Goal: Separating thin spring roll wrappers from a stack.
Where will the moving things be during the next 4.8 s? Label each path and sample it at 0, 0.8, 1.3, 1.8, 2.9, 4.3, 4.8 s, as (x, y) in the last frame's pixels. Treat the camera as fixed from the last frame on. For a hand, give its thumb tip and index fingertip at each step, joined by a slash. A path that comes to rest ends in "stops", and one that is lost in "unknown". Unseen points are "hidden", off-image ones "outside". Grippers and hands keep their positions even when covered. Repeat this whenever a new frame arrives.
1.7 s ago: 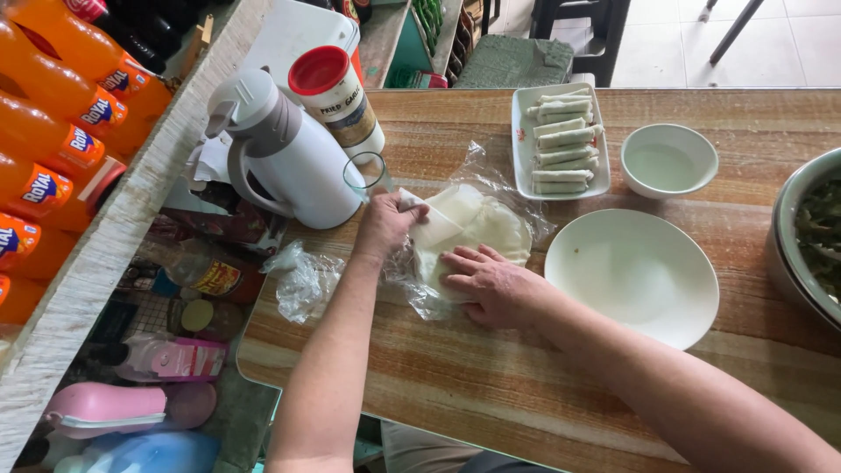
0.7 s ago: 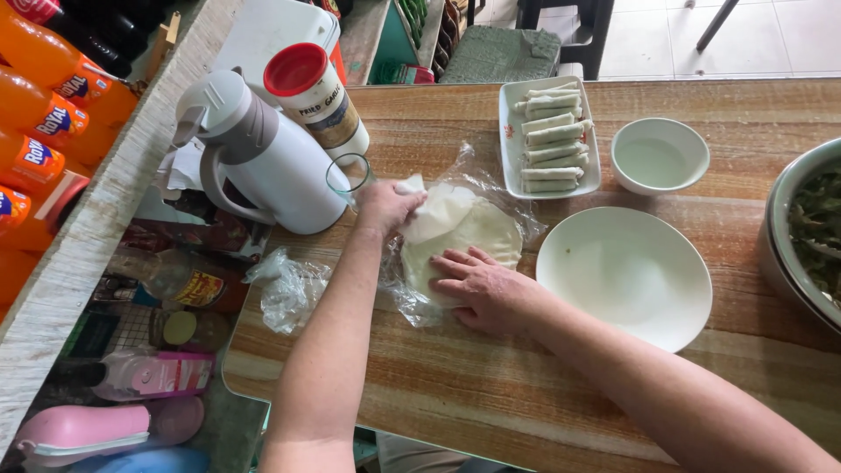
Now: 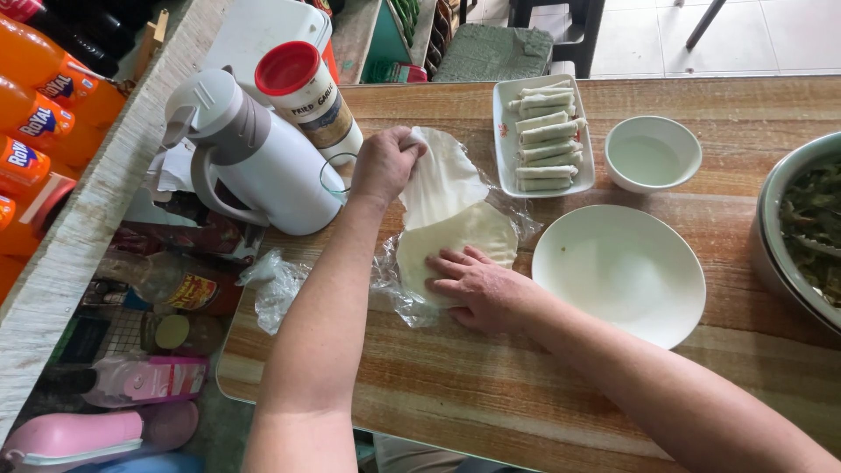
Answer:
thin white spring roll wrapper: (442, 180) (453, 183) (455, 179) (448, 161) (495, 158) (479, 130) (489, 166)
left hand: (424, 144)/(420, 147) (454, 157)/(435, 151) (456, 163)/(453, 146) (445, 133)/(442, 126) (498, 125)/(495, 120) (468, 113)/(469, 96) (489, 139)/(482, 134)
right hand: (458, 315)/(429, 288) (455, 273)/(446, 251) (456, 272)/(451, 255) (458, 272)/(453, 255) (461, 275)/(447, 241) (463, 277)/(454, 218) (541, 202)/(563, 155)

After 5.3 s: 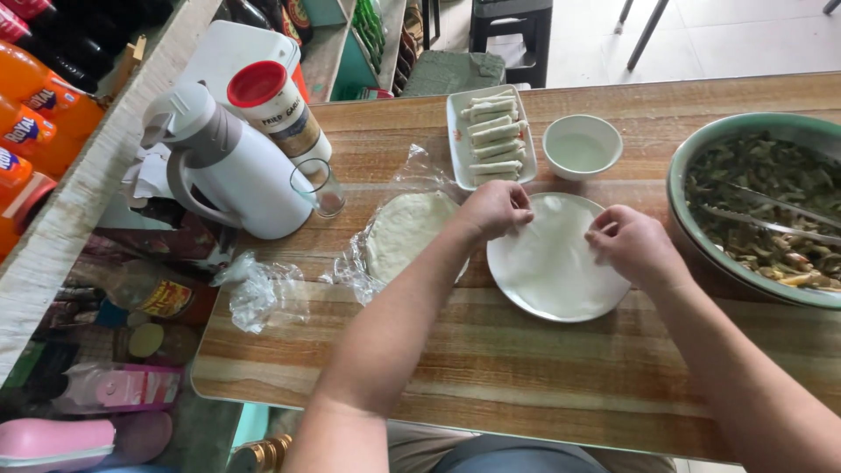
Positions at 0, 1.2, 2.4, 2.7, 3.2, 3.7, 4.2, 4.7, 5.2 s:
thin white spring roll wrapper: (410, 234) (403, 231) (421, 238) (422, 237) (427, 245) (426, 242) (424, 243) (418, 249) (413, 248)
left hand: (535, 217)/(527, 214) (426, 254)/(421, 250) (424, 249)/(421, 253) (437, 250)/(430, 250) (414, 230)/(414, 239) (436, 232)/(425, 235) (404, 215)/(407, 230) (394, 221)/(397, 231) (397, 211)/(399, 221)
right hand: (584, 234)/(589, 231) (444, 258)/(439, 246) (460, 282)/(451, 270) (462, 282)/(451, 267) (454, 280)/(445, 266) (452, 256)/(443, 231) (449, 260)/(437, 220) (445, 252)/(427, 224) (438, 246)/(424, 220)

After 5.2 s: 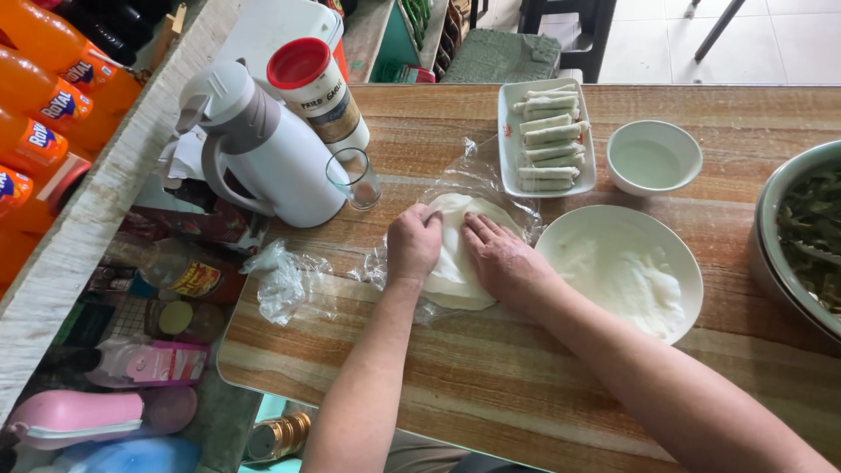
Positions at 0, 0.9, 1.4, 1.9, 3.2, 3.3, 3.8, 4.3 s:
thin white spring roll wrapper: (455, 252) (439, 256) (414, 249) (410, 258) (385, 274) (432, 260) (605, 285) (605, 285)
left hand: (440, 210)/(440, 221) (437, 206)/(414, 196) (391, 221)/(386, 227) (395, 230)/(387, 240) (366, 259)/(377, 239) (404, 233)/(412, 218) (491, 260)/(480, 236) (470, 260)/(464, 254)
right hand: (481, 251)/(467, 222) (467, 243)/(450, 215) (461, 232)/(447, 205) (458, 235)/(442, 206) (457, 238)/(441, 213) (505, 229)/(477, 214) (658, 239)/(653, 226) (527, 248)/(521, 238)

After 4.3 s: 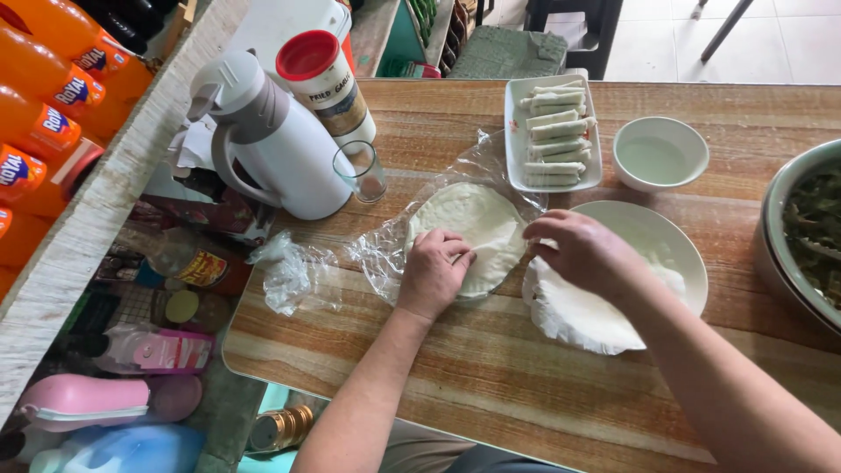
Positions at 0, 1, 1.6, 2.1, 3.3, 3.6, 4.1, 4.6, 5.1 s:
thin white spring roll wrapper: (467, 236) (462, 238) (466, 239) (468, 242) (462, 238) (458, 241) (453, 235) (442, 245) (417, 242)
left hand: (476, 260)/(470, 253) (483, 248)/(466, 241) (470, 245)/(464, 246) (453, 234)/(452, 240) (437, 208)/(441, 224) (432, 216)/(437, 228) (412, 207)/(412, 224) (414, 207)/(413, 221) (386, 212)/(388, 226)
right hand: (532, 248)/(527, 238) (475, 229)/(477, 239) (473, 236)/(471, 236) (480, 236)/(486, 246) (482, 223)/(487, 233) (471, 219)/(488, 217) (487, 218)/(495, 221) (461, 225)/(459, 214) (460, 244)/(451, 214)

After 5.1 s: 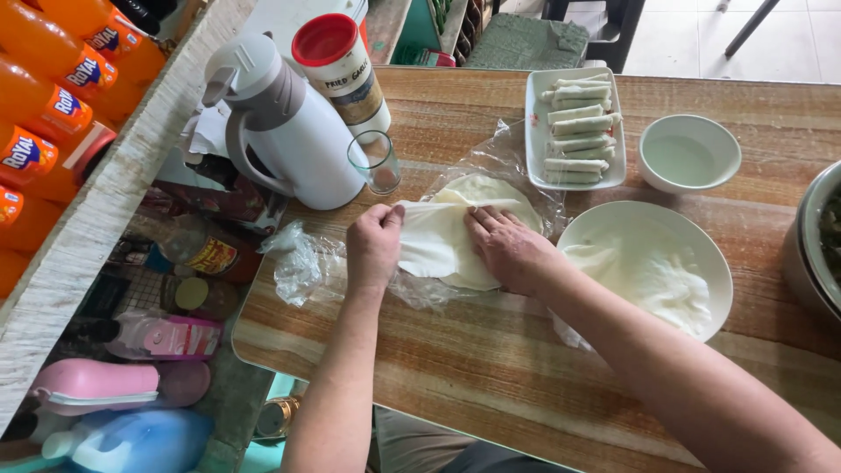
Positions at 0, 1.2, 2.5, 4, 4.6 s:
thin white spring roll wrapper: (434, 239) (332, 258) (681, 275) (660, 288) (660, 288)
thin white spring roll wrapper: hidden (475, 229) (475, 229) (433, 217) (428, 228)
left hand: (403, 207)/(403, 221) (307, 247)/(306, 248) (498, 280)/(491, 262) (383, 205)/(390, 207) (385, 200)/(393, 202)
right hand: (477, 241)/(468, 211) (450, 288)/(445, 228) (696, 215)/(681, 215) (491, 254)/(488, 248) (462, 254)/(458, 207)

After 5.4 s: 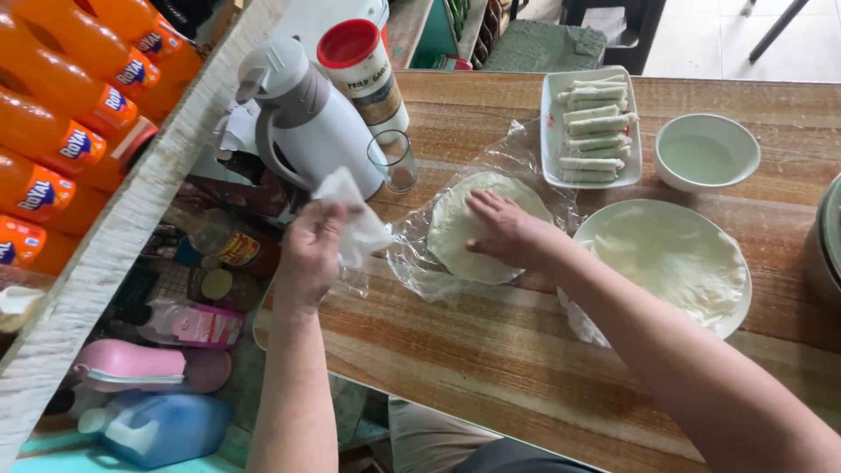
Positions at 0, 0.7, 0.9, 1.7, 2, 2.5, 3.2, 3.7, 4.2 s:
thin white spring roll wrapper: (351, 218) (649, 263) (680, 292) (665, 273) stops
thin white spring roll wrapper: (486, 227) (486, 227) (486, 227) (488, 223) (484, 225) (485, 226) (409, 202) (423, 216) (485, 215)
left hand: (330, 204)/(352, 209) (522, 259)/(511, 243) (517, 274)/(508, 246) (508, 252)/(498, 247) (506, 253)/(498, 248) (495, 224)/(488, 232) (382, 197)/(394, 207) (428, 193)/(425, 200) (521, 233)/(509, 221)
right hand: (466, 249)/(467, 197) (650, 239)/(640, 235) (695, 227)/(684, 227) (570, 226)/(567, 224) (532, 240)/(533, 235) (509, 224)/(512, 209) (517, 240)/(487, 207) (480, 244)/(476, 210) (520, 205)/(513, 212)

